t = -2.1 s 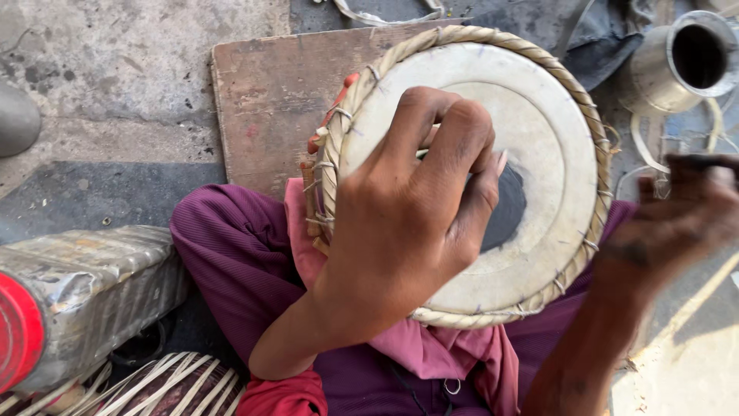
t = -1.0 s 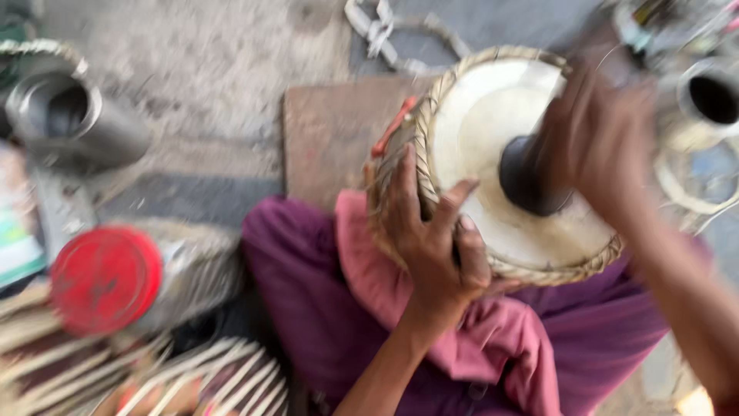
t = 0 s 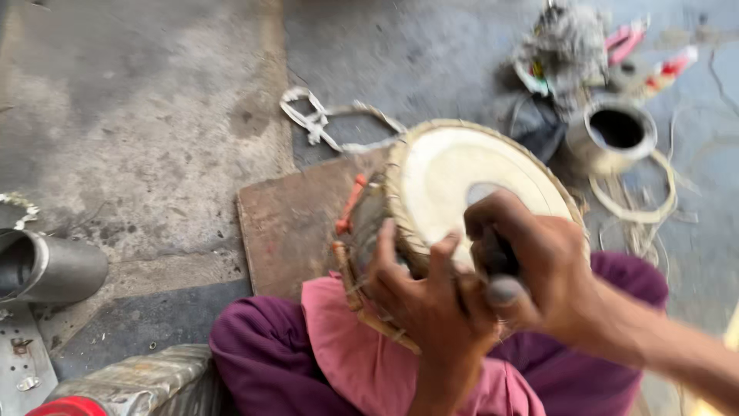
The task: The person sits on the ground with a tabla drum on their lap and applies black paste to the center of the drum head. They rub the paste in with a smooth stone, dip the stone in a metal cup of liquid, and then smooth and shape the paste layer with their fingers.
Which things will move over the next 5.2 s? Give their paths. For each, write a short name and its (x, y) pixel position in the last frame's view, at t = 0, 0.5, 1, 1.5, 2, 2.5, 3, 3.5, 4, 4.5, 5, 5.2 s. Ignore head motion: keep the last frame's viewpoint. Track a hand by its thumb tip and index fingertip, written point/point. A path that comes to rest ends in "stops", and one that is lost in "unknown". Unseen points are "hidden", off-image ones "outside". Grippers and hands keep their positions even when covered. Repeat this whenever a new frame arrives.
tabla drum with cream head and black center: (471, 231) (479, 221) (475, 222) (469, 220) (466, 216) (466, 219) (469, 225) (456, 257) (457, 269) (446, 258) (429, 250) (427, 251)
smooth black stone: (497, 254) (508, 219) (555, 166) (516, 217) (556, 321) (532, 218) (540, 181) (594, 224) hidden hidden hidden hidden
left hand: (457, 283)/(443, 247) (456, 264)/(451, 231) (458, 261)/(453, 226) (442, 252)/(445, 224) (443, 263)/(441, 234) (455, 257)/(449, 228) (428, 275)/(431, 247) (371, 356)/(376, 318) (375, 368)/(382, 330) (385, 366)/(381, 325) (542, 409)/(469, 298) (523, 365)/(444, 269)
right hand: (521, 146)/(523, 129) (545, 156)/(545, 148) (546, 135)/(556, 119) (550, 160)/(557, 138) (574, 139)/(576, 119) (560, 113)/(572, 106) (560, 125)/(563, 101) (603, 175)/(615, 158) (606, 174)/(559, 186) (597, 174)/(552, 189) (583, 179)/(546, 196) (579, 180)/(540, 193)

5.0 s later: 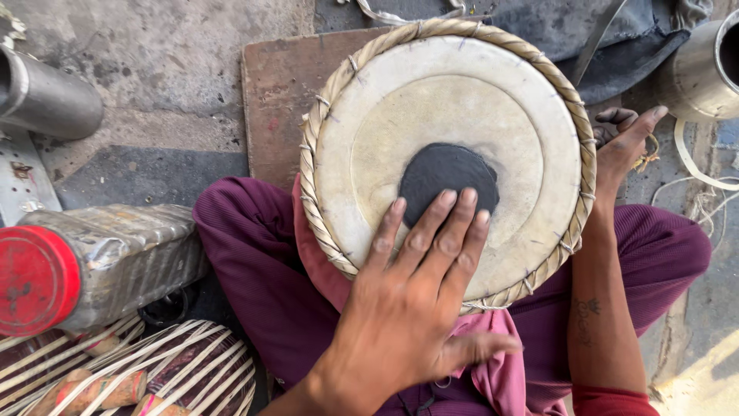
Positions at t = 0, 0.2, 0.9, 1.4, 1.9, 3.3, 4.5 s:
tabla drum with cream head and black center: (448, 165) (445, 166) (443, 157) (451, 171) (472, 167) (492, 142) (499, 130)
smooth black stone: hidden hidden hidden (663, 173) hidden hidden (594, 38)
left hand: (513, 345)/(472, 218) (509, 300)/(453, 178) (532, 294)/(478, 176) (391, 270)/(308, 196) (435, 248)/(373, 201) (494, 212)/(387, 155) (520, 199)/(406, 137)
right hand: (663, 116)/(605, 130) (656, 117)/(599, 125) (647, 110)/(595, 128) (712, 131)/(665, 136) (566, 20)/outside (521, 32)/(547, 16) outside

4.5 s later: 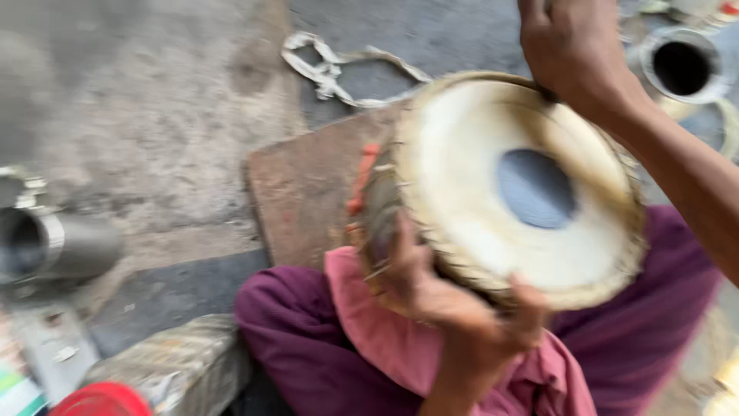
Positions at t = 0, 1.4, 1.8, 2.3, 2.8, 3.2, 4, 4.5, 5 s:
tabla drum with cream head and black center: (508, 196) (485, 240) (483, 238) (453, 210) hidden hidden hidden hidden hidden
smooth black stone: (547, 92) hidden (476, 155) (428, 312) (601, 197) stops
left hand: (541, 247)/(434, 221) (471, 342)/(370, 305) (460, 320)/(396, 299) (454, 281)/(428, 287) (528, 227)/(542, 183) (542, 222)/(553, 200) (486, 155)/(486, 146) (523, 206)/(523, 198) (493, 124)/(492, 119)
right hand: (509, 48)/(512, 31) (466, 53)/(466, 84) (457, 83)/(453, 92) (558, 91)/(542, 90) unknown

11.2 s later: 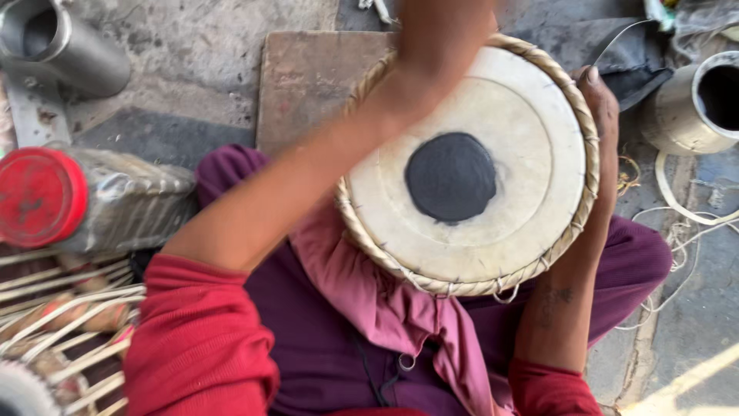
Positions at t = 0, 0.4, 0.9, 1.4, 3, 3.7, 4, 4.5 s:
tabla drum with cream head and black center: (469, 165) (466, 165) (464, 158) (452, 156) (510, 137) (526, 144) (525, 138) (517, 154)
left hand: (505, 5)/(502, 24) (543, 182)/(533, 202) (448, 118)/(455, 127) (444, 133)/(389, 98) (485, 207)/(450, 154) (497, 181)/(472, 136) (496, 161)/(467, 121) (465, 159)/(433, 117)
right hand: (593, 91)/(566, 85) (601, 88)/(592, 64) (608, 57)/(589, 74) (660, 126)/(639, 84) unknown

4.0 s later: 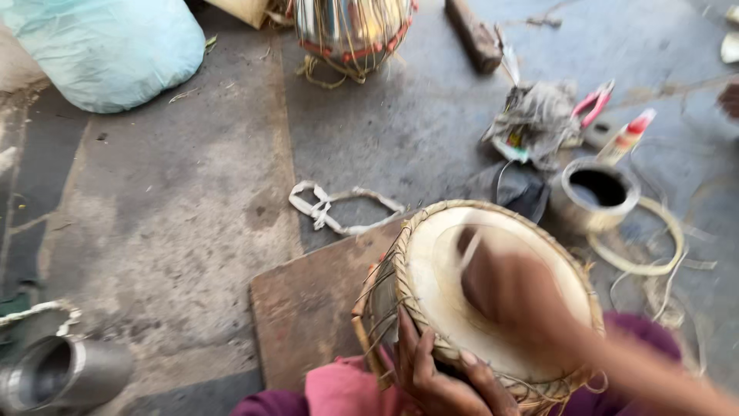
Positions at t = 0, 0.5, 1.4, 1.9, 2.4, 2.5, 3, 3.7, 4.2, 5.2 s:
tabla drum with cream head and black center: (485, 303) (487, 322) (488, 307) (471, 311) (468, 298) (462, 312) (459, 327) (458, 319) (458, 308) (454, 314)
left hand: (475, 331)/(437, 306) (451, 344)/(411, 318) (450, 356)/(414, 322) (435, 358)/(393, 324) (444, 378)/(401, 348) (446, 376)/(403, 347) outside/(379, 401) outside/(404, 395) (432, 406)/(426, 360) outside/(454, 380)
right hand: (473, 235)/(487, 222) (476, 214)/(487, 199) (509, 201)/(520, 188) (489, 222)/(504, 213) (473, 258)/(493, 251) (483, 210)/(504, 210) (564, 184)/(556, 204) (565, 216)/(546, 228) (559, 222)/(534, 229) (557, 222)/(530, 233)

